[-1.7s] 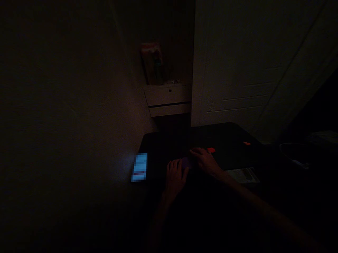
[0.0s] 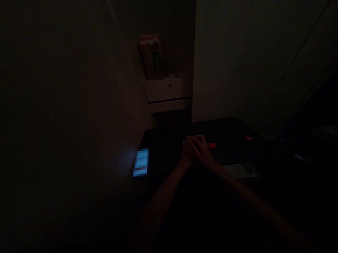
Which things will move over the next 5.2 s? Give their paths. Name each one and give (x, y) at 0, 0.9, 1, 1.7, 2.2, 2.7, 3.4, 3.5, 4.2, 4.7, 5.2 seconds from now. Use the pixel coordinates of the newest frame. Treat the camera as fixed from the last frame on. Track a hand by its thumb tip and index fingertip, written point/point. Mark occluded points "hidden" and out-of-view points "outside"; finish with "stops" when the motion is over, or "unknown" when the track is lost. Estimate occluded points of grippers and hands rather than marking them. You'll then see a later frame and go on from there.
left hand: (199, 151)/(199, 140) (190, 156)/(192, 153) (190, 157)/(191, 155) (189, 157)/(190, 151) (189, 156)/(189, 153) (188, 155)/(188, 151) (188, 154)/(189, 153) stops
right hand: (192, 143)/(188, 137) (196, 156)/(192, 153) (196, 156)/(191, 153) (193, 156)/(190, 152) (192, 154)/(190, 152) (191, 154)/(189, 151) (190, 156)/(187, 153) (190, 156)/(187, 151) (190, 156)/(186, 154) (189, 155)/(187, 155) (189, 157)/(187, 157)

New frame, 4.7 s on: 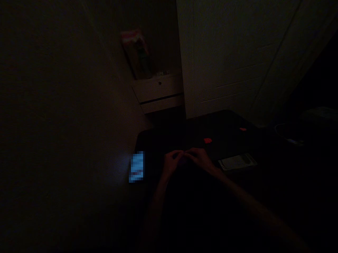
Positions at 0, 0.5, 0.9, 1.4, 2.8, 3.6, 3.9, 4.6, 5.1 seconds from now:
left hand: (183, 153)/(184, 152) (184, 152)/(185, 153) (178, 155)/(181, 152) (185, 163)/(184, 155) (191, 166)/(185, 155) (190, 167)/(183, 157) (189, 167)/(183, 157) stops
right hand: (184, 154)/(182, 154) (185, 155)/(184, 156) (189, 156)/(183, 153) (189, 160)/(185, 154) (186, 159)/(188, 156) (184, 159)/(189, 156) (179, 157)/(187, 154) (181, 154)/(185, 153) (183, 157)/(186, 155)

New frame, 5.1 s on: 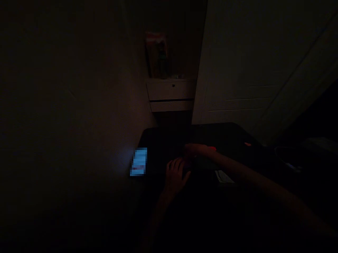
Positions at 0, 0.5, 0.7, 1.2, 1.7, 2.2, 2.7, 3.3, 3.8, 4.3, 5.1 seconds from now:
left hand: (188, 172)/(185, 162) (187, 172)/(184, 163) (188, 172)/(184, 163) (187, 172)/(185, 162) (181, 165)/(180, 156) (179, 157)/(177, 155) (178, 155)/(177, 153) (179, 155)/(179, 151) (181, 167)/(187, 161) (182, 170)/(186, 165) (182, 171)/(186, 168)
right hand: (185, 161)/(189, 159) (182, 160)/(185, 157) (182, 161)/(186, 157) (182, 154)/(184, 154) (182, 158)/(183, 157) (181, 152)/(180, 153) (182, 150)/(181, 152) (187, 152)/(186, 151) (191, 173)/(183, 165) (192, 173)/(184, 165) (195, 174)/(185, 166)

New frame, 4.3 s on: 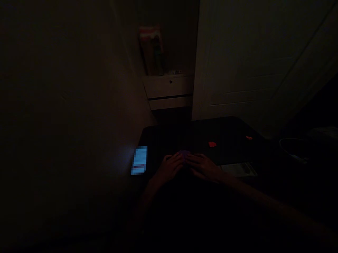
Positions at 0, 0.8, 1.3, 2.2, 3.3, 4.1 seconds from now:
left hand: (182, 166)/(186, 161) (181, 168)/(185, 164) (182, 168)/(184, 160) (187, 148)/(186, 145) (197, 152)/(195, 140) (198, 151)/(198, 141)
right hand: (192, 169)/(183, 162) (194, 169)/(184, 162) (194, 169)/(184, 163) (199, 147)/(193, 141) (196, 151)/(190, 146) (198, 147)/(199, 136)

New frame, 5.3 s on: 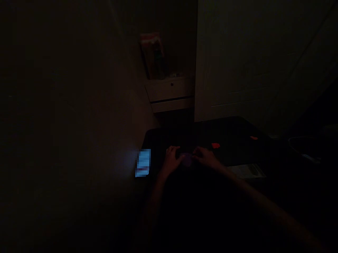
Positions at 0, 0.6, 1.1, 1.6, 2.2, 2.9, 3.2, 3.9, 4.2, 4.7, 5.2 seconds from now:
left hand: (182, 155)/(180, 147) (185, 161)/(180, 148) (185, 160)/(180, 149) (189, 162)/(181, 149) (190, 163)/(180, 149) (187, 164)/(180, 150) (188, 165)/(179, 149) (188, 163)/(179, 149) (188, 164)/(180, 150) (192, 162)/(180, 149) (185, 160)/(182, 153)
right hand: (192, 156)/(193, 154) (192, 159)/(192, 152) (190, 162)/(190, 152) (191, 164)/(191, 152) (190, 162)/(190, 152) (189, 166)/(188, 152) (189, 165)/(189, 154) (188, 164)/(189, 150) (185, 156)/(193, 155) (188, 156)/(191, 149) (193, 151)/(191, 151)

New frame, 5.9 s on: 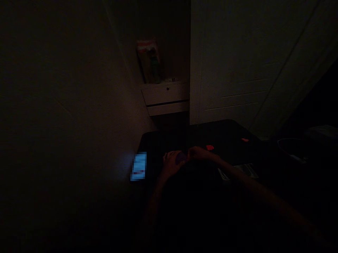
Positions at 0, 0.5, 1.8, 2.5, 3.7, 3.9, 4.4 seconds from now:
left hand: (184, 161)/(181, 152) (185, 163)/(178, 150) (180, 162)/(174, 149) (179, 161)/(174, 149) (182, 171)/(183, 165) (180, 170)/(182, 164) (184, 175)/(183, 164)
right hand: (189, 160)/(188, 159) (189, 160)/(188, 157) (186, 164)/(183, 154) (184, 165)/(183, 155) (188, 171)/(180, 165) (187, 171)/(180, 165) (188, 180)/(181, 166)

